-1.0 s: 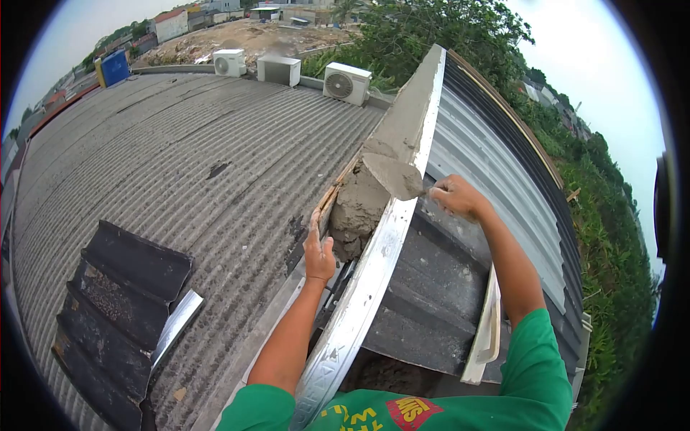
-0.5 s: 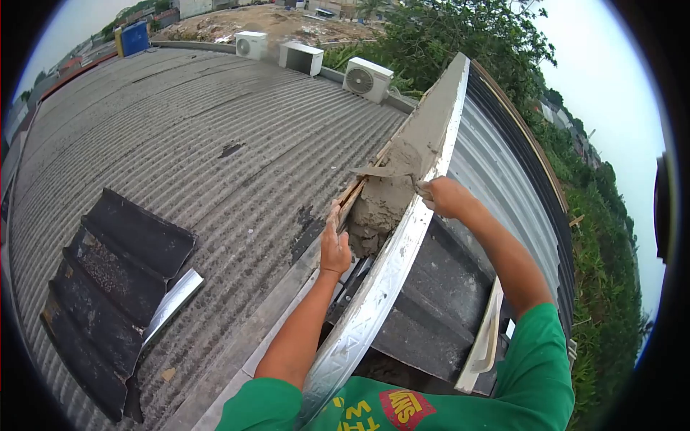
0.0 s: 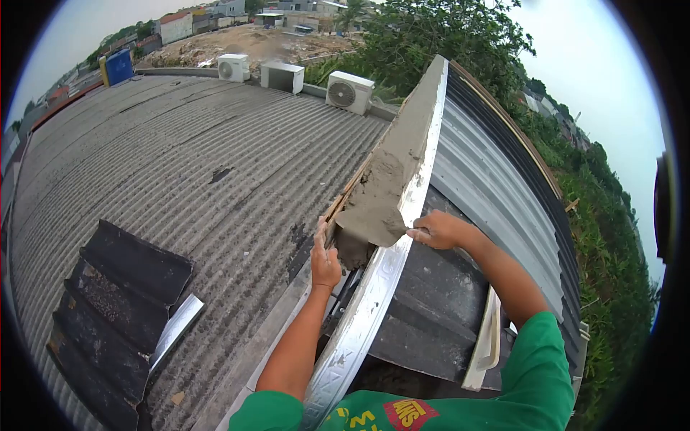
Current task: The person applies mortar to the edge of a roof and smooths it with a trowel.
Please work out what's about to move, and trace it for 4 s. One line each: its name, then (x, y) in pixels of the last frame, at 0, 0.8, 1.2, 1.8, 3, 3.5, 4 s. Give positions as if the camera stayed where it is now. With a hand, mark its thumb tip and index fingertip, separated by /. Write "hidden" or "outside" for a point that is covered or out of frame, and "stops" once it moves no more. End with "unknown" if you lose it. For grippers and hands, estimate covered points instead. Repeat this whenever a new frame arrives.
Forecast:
metal trowel with wooden handle: (379, 226) (401, 195) (391, 199) (405, 161) outside outside outside
left hand: (332, 247)/(324, 222) (334, 247)/(328, 221) (333, 249)/(327, 221) (332, 249)/(327, 220) (326, 231)/(316, 210) outside/(434, 418) outside
right hand: (412, 235)/(425, 235) (418, 196)/(428, 212) (412, 203)/(421, 210) (415, 165)/(424, 179) outside outside outside

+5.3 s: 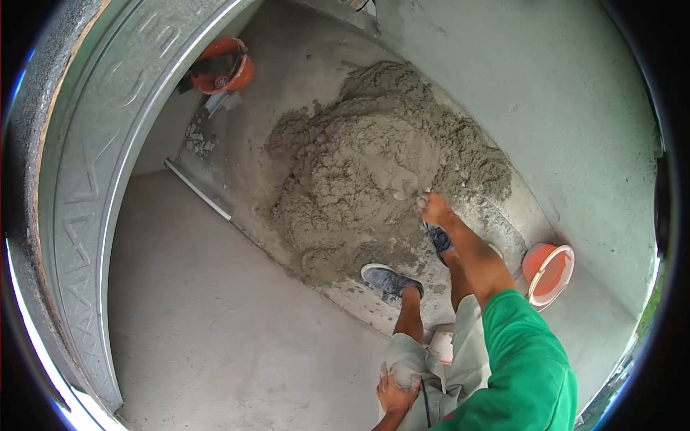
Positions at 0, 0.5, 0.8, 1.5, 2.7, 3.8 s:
metal trowel with wooden handle: (406, 186) (443, 206) outside hidden hidden hidden
right hand: (415, 207)/(419, 200) (472, 237)/(468, 215) outside unknown

